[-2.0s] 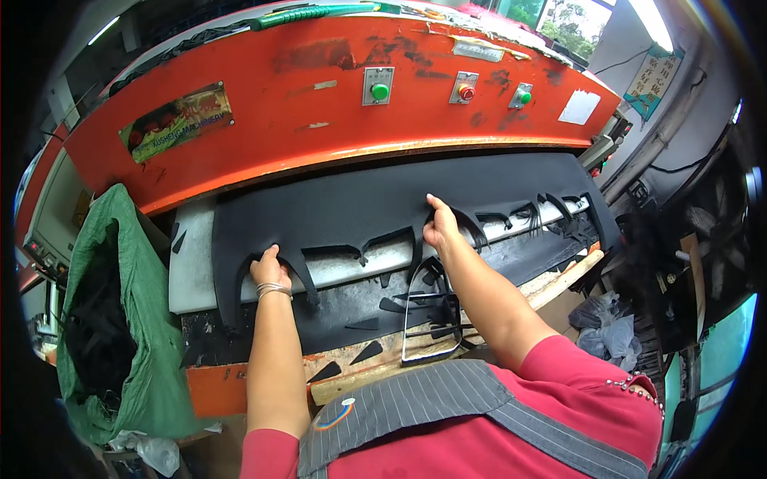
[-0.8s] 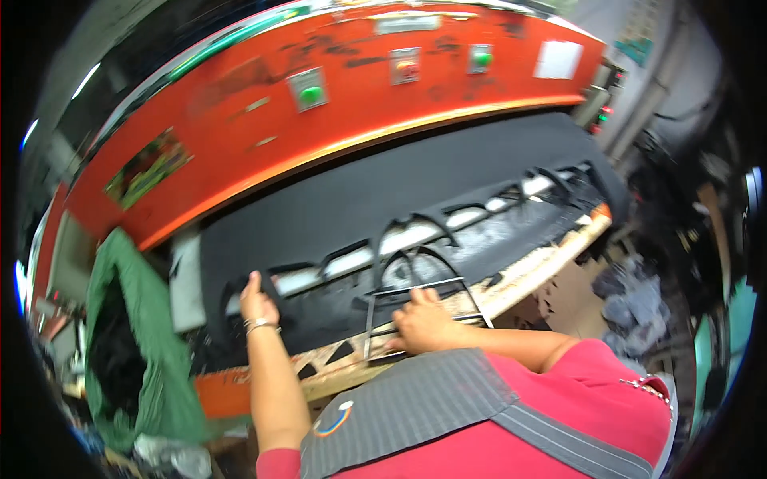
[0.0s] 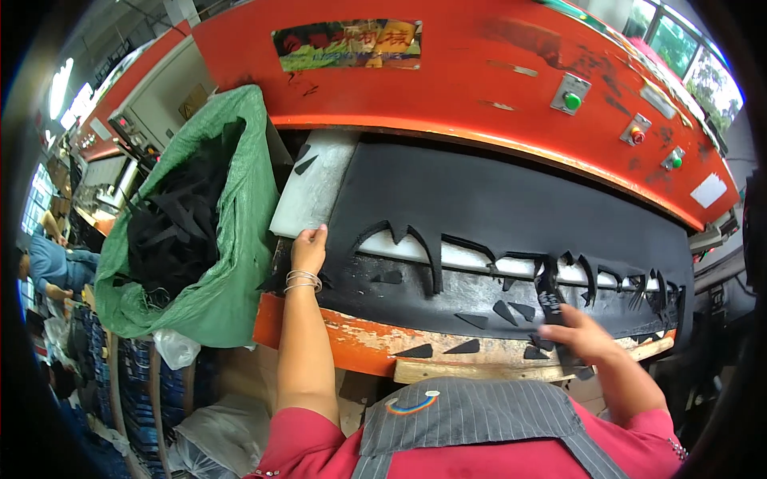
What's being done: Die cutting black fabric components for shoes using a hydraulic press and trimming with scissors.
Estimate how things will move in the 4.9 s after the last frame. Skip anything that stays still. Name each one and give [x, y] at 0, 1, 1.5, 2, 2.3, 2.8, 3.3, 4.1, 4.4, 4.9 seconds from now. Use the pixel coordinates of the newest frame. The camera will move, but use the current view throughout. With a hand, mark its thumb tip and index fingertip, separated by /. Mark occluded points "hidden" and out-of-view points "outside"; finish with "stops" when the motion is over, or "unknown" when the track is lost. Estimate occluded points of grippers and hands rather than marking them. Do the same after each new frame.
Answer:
black fabric sheet: [515, 216] [508, 211] [506, 213] [574, 208] stops
metal cutting die: [554, 314] [400, 180] [377, 172] [393, 172] [395, 172] [404, 173] [455, 180] stops
sliding press table with wooden handle: [491, 305] [491, 305] [491, 305] [491, 305] [491, 305] [491, 305] [491, 305] [491, 305] [491, 305] [507, 231]
left hand: [324, 226]/[321, 233] [330, 231]/[323, 232] [328, 231]/[319, 229] [351, 211]/[344, 206] [349, 210]/[344, 207] [350, 206]/[345, 207] [391, 203]/[374, 181] [620, 150]/[603, 158] [543, 248]/[529, 256] [522, 267]/[510, 268]
right hand: [541, 330]/[554, 318] [359, 194]/[374, 193] [357, 170]/[377, 151] [440, 223]/[446, 185] [441, 226]/[448, 191] [444, 222]/[451, 188] [532, 227]/[552, 184] [694, 171]/[704, 173] [632, 211]/[641, 196] [549, 292]/[550, 269]

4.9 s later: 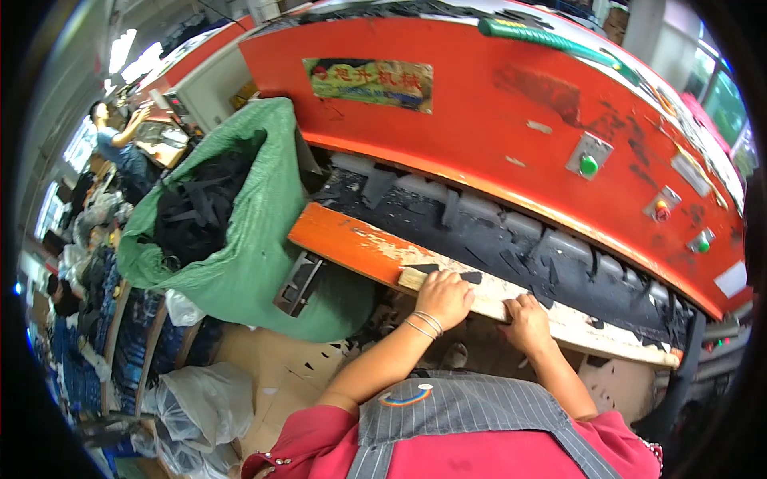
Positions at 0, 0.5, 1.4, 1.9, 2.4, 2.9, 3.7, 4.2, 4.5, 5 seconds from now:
black fabric sheet: [527, 234] [527, 234] [527, 234] [522, 280] [527, 288] stops
metal cutting die: [408, 197] [408, 197] [396, 212] [403, 240] [515, 303] [486, 238] [485, 242] [506, 287] stops
sliding press table with wooden handle: [497, 263] [460, 350] stops
left hand: [472, 295]/[464, 293] [383, 247]/[381, 244] [360, 202]/[351, 189] [378, 230]/[375, 210] [441, 249]/[443, 235] [449, 277]/[452, 251] [442, 274]/[447, 246] [464, 243]/[464, 221] [610, 257]/[593, 257] [514, 326]/[489, 327]
right hand: [500, 330]/[507, 307] [467, 321]/[468, 308] [377, 189]/[382, 170] [444, 189]/[446, 184] [583, 306]/[587, 309] [537, 255]/[535, 262] [535, 245]/[546, 241] [648, 305]/[649, 290] [732, 298]/[736, 302] [645, 334]/[658, 318]

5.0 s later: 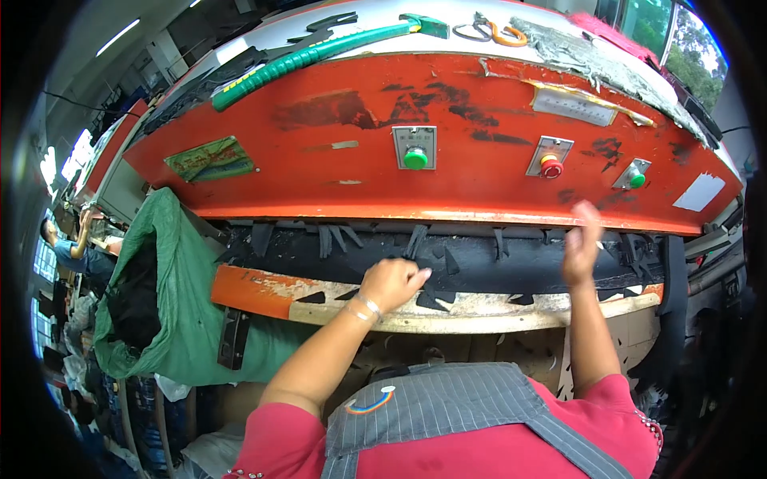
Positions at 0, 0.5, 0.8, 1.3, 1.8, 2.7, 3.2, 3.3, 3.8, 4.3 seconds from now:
black fabric sheet: [419, 236] [419, 236] [419, 236] [419, 236] [434, 243] [457, 214] [463, 219] [459, 221] [462, 234] [462, 234]
metal cutting die: [363, 229] [363, 229] [363, 229] [386, 218] [386, 216] [526, 210] [531, 210] [530, 210] [489, 218] [469, 223]
sliding press table with wooden handle: [443, 266] [433, 269] [432, 291] [451, 319] stops
left hand: [428, 271]/[408, 280] [408, 305]/[400, 312] [411, 333]/[399, 336] [388, 259]/[385, 255] [365, 243]/[368, 223] [427, 238]/[425, 216] [449, 244]/[453, 244] [452, 240]/[457, 244] [427, 258]/[414, 235] [441, 262]/[429, 241]
right hand: [573, 231]/[580, 210] [461, 331]/[466, 310] [464, 362]/[466, 341] [388, 198]/[356, 192] [360, 184]/[354, 179] [555, 208]/[560, 208] [543, 259]/[559, 225] [542, 258]/[558, 224] [515, 263]/[531, 231] [512, 270]/[526, 236]

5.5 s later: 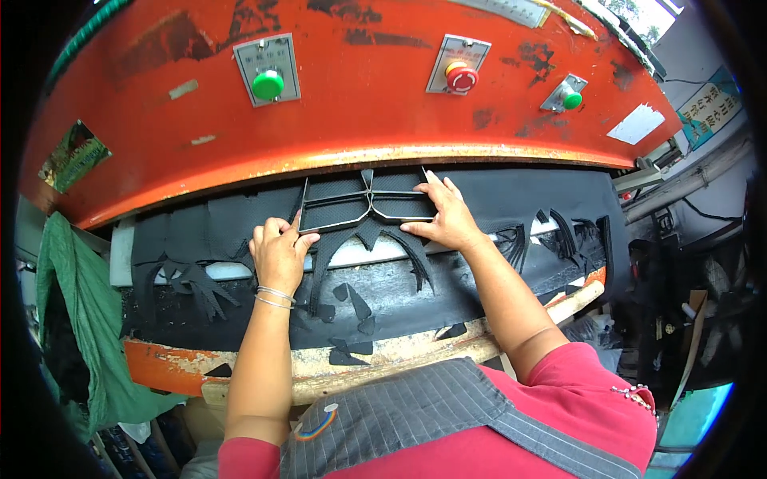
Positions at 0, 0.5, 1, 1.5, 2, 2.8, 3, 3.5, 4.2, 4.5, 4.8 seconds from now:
black fabric sheet: [348, 212] [348, 212] [348, 212] [348, 212] [348, 212] [347, 191] [421, 194] [392, 182] stops
metal cutting die: [368, 201] hidden hidden hidden [353, 181] [366, 188] [405, 180] [539, 181] [465, 177] stops
sliding press table with wooden handle: [372, 305] [372, 305] [367, 266] [359, 233] [375, 283] stops
left hand: [314, 239]/[299, 224] [250, 137]/[253, 137] [334, 313]/[324, 321] [339, 327]/[331, 329] [310, 276]/[305, 274] [342, 220]/[325, 186] [353, 217]/[339, 195] [433, 227]/[440, 195] [424, 218]/[418, 193] stops
right hand: [408, 230]/[421, 189] [589, 82]/[602, 65] [464, 247]/[465, 225] [403, 334]/[413, 306] [391, 311]/[396, 291] [327, 153]/[325, 145] [393, 126]/[386, 121] [573, 169]/[574, 161] [498, 176]/[494, 173] [497, 174]/[491, 167] [497, 171]/[493, 162]

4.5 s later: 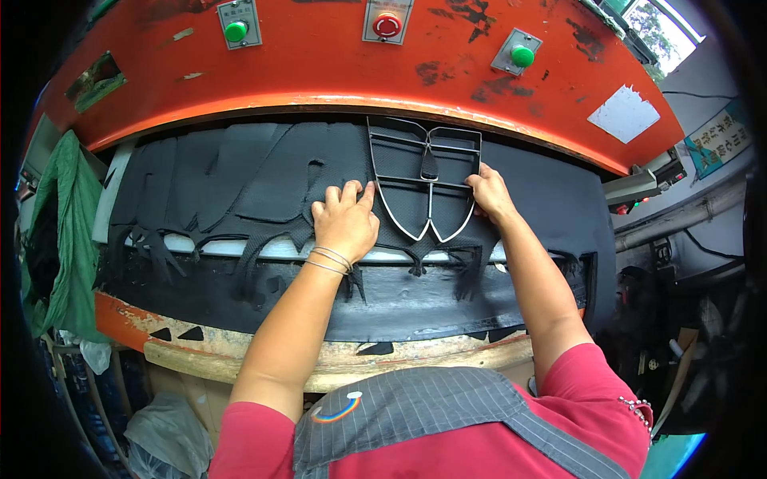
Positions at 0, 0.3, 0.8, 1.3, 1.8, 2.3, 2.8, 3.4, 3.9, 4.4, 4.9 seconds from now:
black fabric sheet: [336, 174] [336, 174] [336, 174] [336, 174] [336, 174] [336, 174] [336, 174] [326, 208] [364, 206] [411, 214] [411, 214]
metal cutting die: [428, 178] [427, 178] [428, 202] hidden hidden hidden [414, 212] [422, 209] [582, 211] [541, 222] [519, 213]
sliding press table with wooden handle: [342, 305] [342, 305] [342, 305] [342, 305] [342, 256] [342, 251] [332, 334] stops
left hand: [368, 217]/[370, 187] [369, 216]/[370, 185] [365, 215]/[360, 185] [232, 65]/[221, 93] [404, 347]/[394, 335] [400, 333]/[385, 330] [411, 262]/[406, 253] [431, 263]/[394, 226] [461, 267]/[430, 233] [497, 244]/[488, 222] [502, 261]/[492, 236]
right hand: [471, 180]/[466, 173] [472, 177]/[471, 167] [499, 178]/[498, 177] [578, 78]/[593, 60] [454, 363]/[455, 327] [450, 351]/[456, 327] [412, 198]/[388, 188] [387, 181]/[377, 176] [607, 152]/[610, 138] [572, 219]/[575, 220] [549, 211]/[553, 215]

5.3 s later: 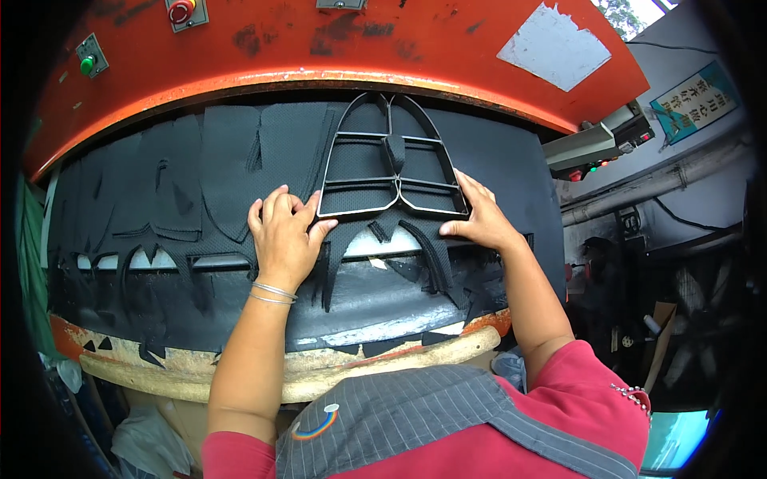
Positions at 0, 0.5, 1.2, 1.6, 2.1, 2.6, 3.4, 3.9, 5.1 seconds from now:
metal cutting die: [393, 162] [387, 166] [405, 183] hidden hidden hidden [418, 138] [401, 121] [489, 126]
sliding press table with wooden handle: [240, 314] [240, 314] [240, 314] [240, 314] [240, 314] [281, 246] [242, 287] stops
left hand: [329, 225]/[315, 198] [324, 224]/[312, 200] [318, 219]/[299, 187] unknown
right hand: [440, 228]/[457, 170] [442, 231]/[455, 180] [452, 229]/[472, 175] [380, 216]/[442, 97] [397, 319]/[408, 277] [469, 376]/[485, 350] [416, 132]/[401, 123] [356, 98]/[340, 84] [527, 119]/[526, 142]

